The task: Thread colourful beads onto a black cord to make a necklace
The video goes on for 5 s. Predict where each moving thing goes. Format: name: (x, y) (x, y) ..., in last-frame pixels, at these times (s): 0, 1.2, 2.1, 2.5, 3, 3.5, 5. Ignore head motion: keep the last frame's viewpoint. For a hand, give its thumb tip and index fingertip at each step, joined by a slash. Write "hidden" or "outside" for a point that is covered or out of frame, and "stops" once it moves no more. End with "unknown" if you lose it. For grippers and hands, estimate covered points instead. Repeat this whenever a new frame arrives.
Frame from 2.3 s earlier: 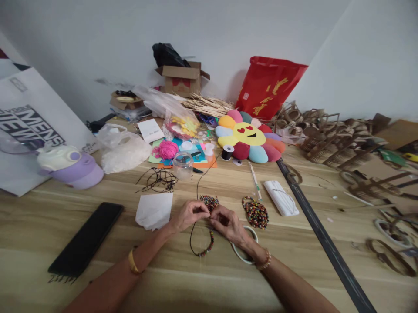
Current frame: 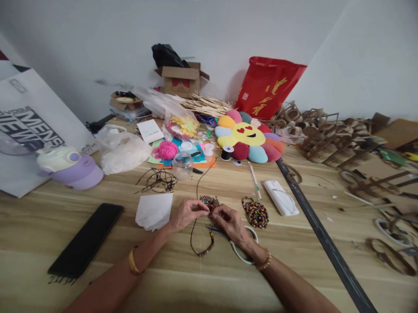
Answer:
right hand: (213, 215)/(213, 218) (212, 214)/(213, 218) (213, 215)/(213, 219) (211, 218)/(213, 220) (210, 221)/(214, 220) (208, 227)/(214, 231) (218, 208)/(218, 212)

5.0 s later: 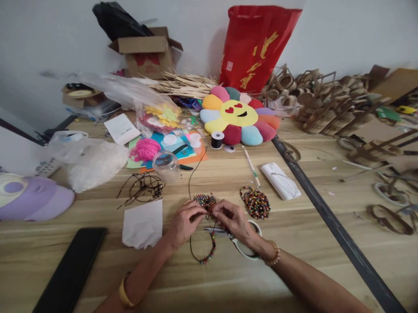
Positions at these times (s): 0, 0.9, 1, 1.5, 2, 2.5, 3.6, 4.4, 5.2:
left hand: (205, 214)/(208, 216) (210, 220)/(209, 222) (210, 221)/(209, 224) (204, 216)/(207, 217) (205, 220)/(206, 218) (205, 218)/(206, 217) (209, 223)/(207, 225) (208, 221)/(207, 223) (212, 221)/(218, 222)
right hand: (213, 213)/(214, 216) (213, 213)/(217, 215) (212, 214)/(216, 216) (211, 217)/(214, 220) (212, 219)/(213, 222) (212, 220)/(212, 222) (209, 228)/(210, 227) (211, 222)/(211, 224) (215, 213)/(216, 215)

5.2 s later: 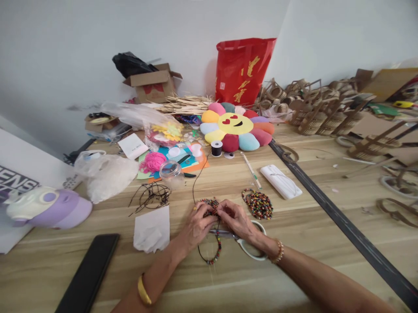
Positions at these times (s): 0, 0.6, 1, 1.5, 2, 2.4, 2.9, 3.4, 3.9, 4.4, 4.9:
left hand: (215, 221)/(221, 222) (212, 217)/(216, 220) (216, 217)/(221, 218) (216, 218)/(220, 220) (205, 208)/(205, 210) (202, 207)/(200, 209) (208, 215)/(207, 213) (209, 218)/(209, 216) (211, 219)/(210, 218) (213, 222)/(209, 221) (210, 217)/(208, 219)
right hand: (217, 211)/(219, 214) (217, 211)/(218, 214) (217, 211)/(219, 215) (217, 211)/(219, 214) (215, 215)/(218, 219) (215, 220)/(216, 224) (215, 218)/(217, 223) (214, 219)/(217, 224) (214, 220)/(216, 223) (213, 224)/(215, 224) (213, 231)/(220, 233)

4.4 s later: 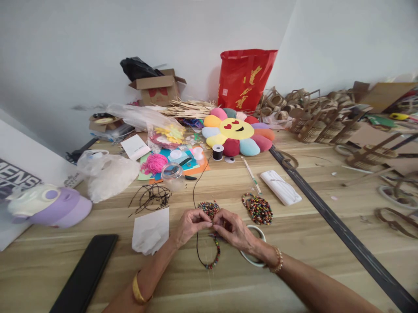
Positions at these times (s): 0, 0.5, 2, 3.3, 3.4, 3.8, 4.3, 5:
left hand: (213, 225)/(209, 225) (211, 220)/(208, 222) (212, 221)/(212, 225) (203, 211)/(206, 213) (205, 214)/(208, 215) (213, 216)/(214, 221) (211, 216)/(213, 221) (203, 211)/(205, 217)
right hand: (213, 227)/(215, 227) (213, 235)/(220, 236) (214, 220)/(217, 223) (215, 219)/(216, 218) (215, 219)/(217, 218) (213, 223)/(216, 221) (211, 226)/(215, 223) (215, 218)/(218, 219)

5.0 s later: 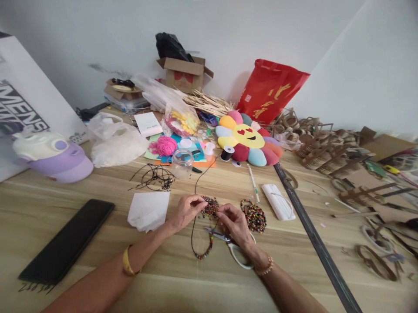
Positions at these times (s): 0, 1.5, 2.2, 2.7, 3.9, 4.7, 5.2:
left hand: (207, 203)/(206, 209) (205, 208)/(206, 210) (202, 211)/(204, 212) (206, 209)/(206, 212) (210, 215)/(206, 212) stops

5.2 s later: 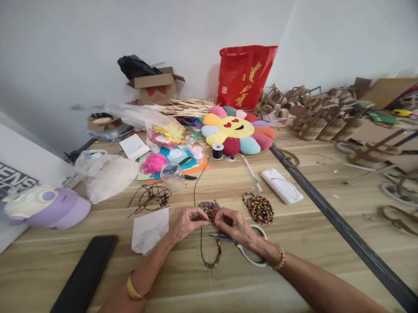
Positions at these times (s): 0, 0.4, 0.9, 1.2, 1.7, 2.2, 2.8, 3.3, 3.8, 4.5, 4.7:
left hand: (211, 225)/(208, 222) (213, 228)/(210, 222) (213, 222)/(212, 225) (207, 213)/(205, 217) (212, 220)/(210, 223) (202, 208)/(203, 210) (198, 216)/(202, 217) (199, 215)/(201, 217) (207, 218)/(206, 218) stops

